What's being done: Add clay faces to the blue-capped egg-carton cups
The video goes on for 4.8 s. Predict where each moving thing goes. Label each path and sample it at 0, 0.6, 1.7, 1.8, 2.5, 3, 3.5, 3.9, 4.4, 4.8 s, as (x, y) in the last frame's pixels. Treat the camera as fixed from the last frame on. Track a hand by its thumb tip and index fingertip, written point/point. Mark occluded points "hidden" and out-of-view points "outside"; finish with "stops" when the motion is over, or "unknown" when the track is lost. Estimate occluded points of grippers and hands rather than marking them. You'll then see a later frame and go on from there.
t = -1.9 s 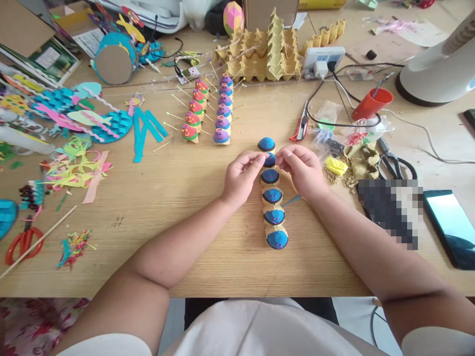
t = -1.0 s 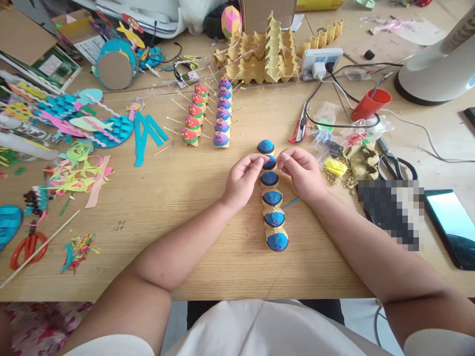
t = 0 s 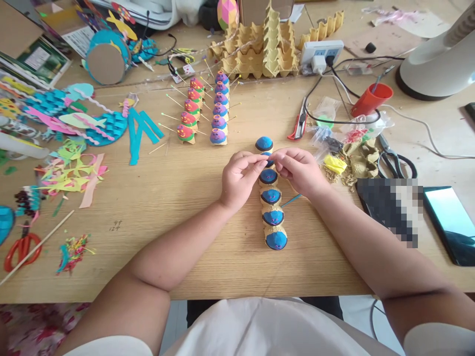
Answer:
egg-carton strip with blue clay caps: (270, 192) (270, 192) (270, 192) (270, 192) (270, 192) (270, 192) (270, 192) (270, 192) (269, 185) (266, 181)
left hand: (267, 160)/(268, 157) (271, 164)/(268, 157) (264, 160)/(265, 153) (264, 161)/(266, 154) (273, 166)/(272, 165) (268, 162)/(268, 161) (266, 161)/(268, 159) (259, 163)/(264, 155) (269, 171)/(266, 158) (261, 156)/(260, 153)
right hand: (276, 152)/(275, 162) (268, 164)/(268, 167) (277, 151)/(282, 163) (276, 156)/(279, 161) (272, 156)/(278, 175) (269, 161)/(273, 165) (270, 161)/(273, 163) (271, 153)/(277, 158) (275, 147)/(281, 155) (265, 160)/(272, 165)

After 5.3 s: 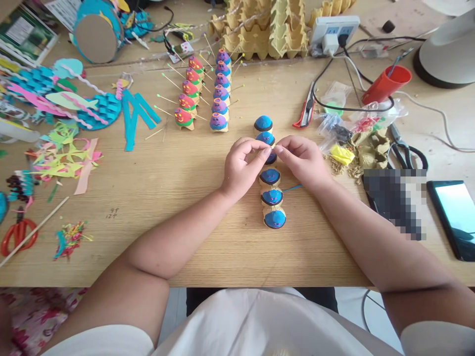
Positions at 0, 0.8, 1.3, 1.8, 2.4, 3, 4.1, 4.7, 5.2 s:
left hand: (272, 147)/(268, 151) (265, 142)/(267, 145) (264, 143)/(267, 144) (263, 143)/(267, 143) (264, 142)/(268, 144) (266, 144)/(266, 143) (270, 161)/(264, 138) (259, 144)/(257, 137) (276, 154)/(275, 145)
right hand: (272, 147)/(275, 155) (271, 160)/(274, 167) (269, 159)/(275, 167) (266, 159)/(276, 166) (264, 158)/(278, 163) (269, 151)/(280, 157) (270, 157)/(271, 147) (283, 134)/(286, 136) (278, 141)/(284, 157)

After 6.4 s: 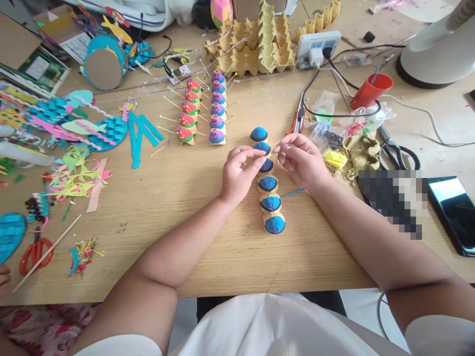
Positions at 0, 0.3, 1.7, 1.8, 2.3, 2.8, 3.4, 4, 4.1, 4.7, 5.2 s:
left hand: (265, 156)/(264, 155) (267, 159)/(266, 154) (255, 154)/(252, 146) (255, 155)/(253, 147) (270, 162)/(269, 157) (264, 157)/(264, 157) (257, 154)/(255, 138) (259, 155)/(259, 145) (262, 156)/(263, 150) (262, 154)/(262, 157) (260, 154)/(262, 150)
right hand: (280, 145)/(285, 144) (281, 148)/(281, 150) (275, 146)/(276, 163) (272, 151)/(273, 160) (271, 151)/(272, 171) (270, 151)/(269, 168) (269, 153)/(270, 156) (266, 156)/(266, 159) (266, 157)/(266, 160) (269, 149)/(265, 155) (266, 156)/(269, 159)

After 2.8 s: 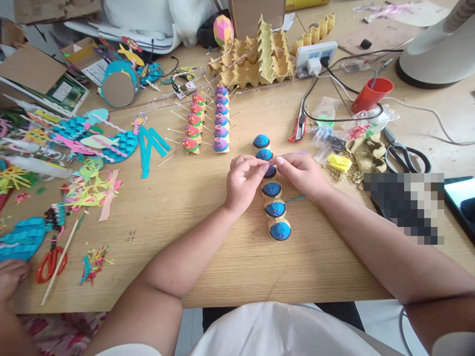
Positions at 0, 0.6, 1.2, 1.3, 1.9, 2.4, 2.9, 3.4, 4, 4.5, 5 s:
left hand: (267, 164)/(267, 164) (259, 161)/(258, 145) (261, 162)/(262, 152) (265, 162)/(265, 157) (265, 161)/(264, 164) (263, 161)/(264, 157) (261, 164)/(264, 154) (259, 166)/(263, 155) (258, 164)/(262, 158) (256, 155)/(264, 166) (257, 155)/(264, 166)
right hand: (272, 158)/(272, 175) (272, 159)/(273, 163) (269, 162)/(269, 166) (268, 163)/(269, 167) (271, 156)/(267, 162) (269, 162)/(272, 166) stops

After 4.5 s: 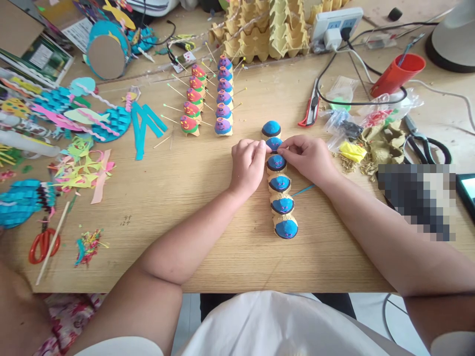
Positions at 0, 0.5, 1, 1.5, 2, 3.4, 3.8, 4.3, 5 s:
left hand: (263, 138)/(271, 152) (264, 138)/(270, 152) (264, 138)/(270, 152) (264, 138)/(272, 152) (265, 138)/(272, 152) (269, 154)/(268, 134) (269, 153)/(269, 137) (262, 147)/(264, 137) (261, 150)/(268, 138)
right hand: (278, 150)/(279, 153) (277, 151)/(280, 152) (277, 150)/(281, 151) (276, 149)/(283, 150) (276, 145)/(284, 149) (276, 149)/(276, 143) stops

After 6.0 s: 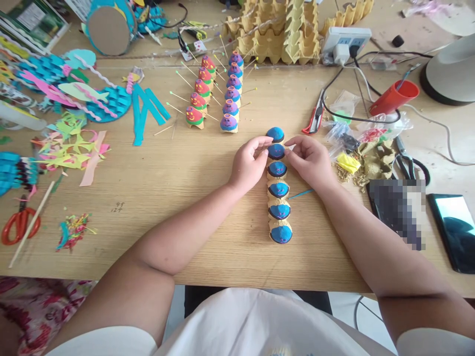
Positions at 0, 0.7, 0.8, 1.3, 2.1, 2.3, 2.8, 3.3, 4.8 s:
right hand: (282, 151)/(285, 147) (286, 152)/(288, 151) (283, 154)/(286, 152) (285, 156)/(282, 156) (283, 154)/(281, 157) (283, 154)/(281, 156) (283, 153)/(281, 156) (287, 149)/(286, 151) (278, 152)/(283, 145)

